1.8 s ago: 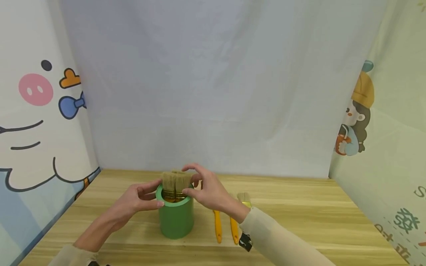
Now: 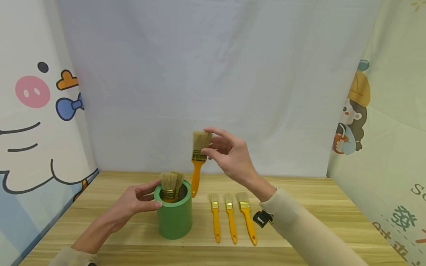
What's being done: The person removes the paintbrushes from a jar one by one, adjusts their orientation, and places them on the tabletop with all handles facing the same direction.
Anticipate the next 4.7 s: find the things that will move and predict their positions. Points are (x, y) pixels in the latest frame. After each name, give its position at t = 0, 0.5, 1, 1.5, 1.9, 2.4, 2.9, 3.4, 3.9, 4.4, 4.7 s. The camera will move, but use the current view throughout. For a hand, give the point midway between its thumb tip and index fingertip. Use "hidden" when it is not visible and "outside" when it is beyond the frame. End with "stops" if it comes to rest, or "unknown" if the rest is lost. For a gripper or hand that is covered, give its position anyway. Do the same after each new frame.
yellow-handled paintbrush: (198, 162) (215, 174) (226, 190) (237, 197) (249, 199) (263, 206) (263, 212) stops
right hand: (201, 141) (213, 151) (224, 165) (234, 171) (245, 174) (256, 181) (255, 189) (254, 191) stops

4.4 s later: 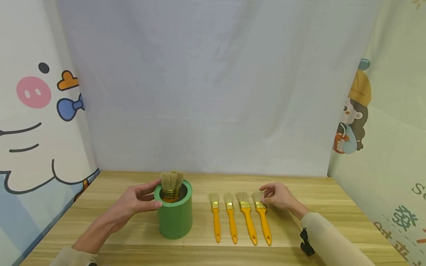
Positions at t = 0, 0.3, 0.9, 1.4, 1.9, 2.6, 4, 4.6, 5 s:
yellow-handled paintbrush: (178, 185) (178, 185) (178, 185) (178, 185) (178, 185) (177, 186) (173, 190) (178, 180) (186, 164)
right hand: (255, 192) (255, 192) (252, 188) (234, 190) (202, 192) (175, 181) (172, 179) (178, 161) (189, 143)

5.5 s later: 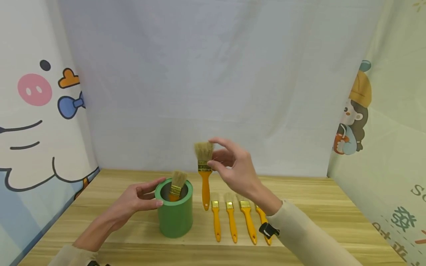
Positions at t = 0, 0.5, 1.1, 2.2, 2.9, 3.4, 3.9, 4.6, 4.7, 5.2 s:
yellow-handled paintbrush: (205, 174) (218, 196) (239, 207) (281, 213) (282, 215) (280, 213) (279, 213) (277, 210) stops
right hand: (205, 152) (217, 170) (237, 181) (273, 189) (274, 194) (273, 194) (273, 195) (271, 191) (268, 190) (222, 188)

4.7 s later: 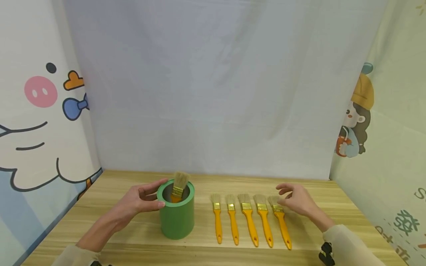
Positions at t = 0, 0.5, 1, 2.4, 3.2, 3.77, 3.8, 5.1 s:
yellow-handled paintbrush: (178, 191) (178, 191) (178, 191) (172, 192) (174, 188) (179, 184) (179, 183) (208, 184)
right hand: (269, 192) (223, 189) (189, 180) (171, 181) (175, 172) (179, 162) (179, 161) (209, 160)

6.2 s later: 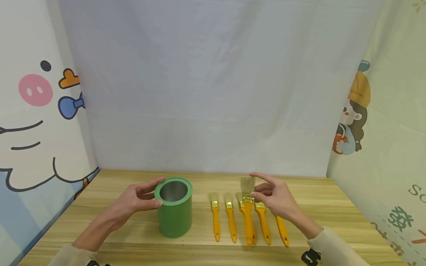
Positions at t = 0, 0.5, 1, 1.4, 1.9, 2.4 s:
yellow-handled paintbrush: (248, 206) (271, 206) (293, 209) (295, 213) stops
right hand: (245, 181) (266, 180) (284, 185) (286, 190) stops

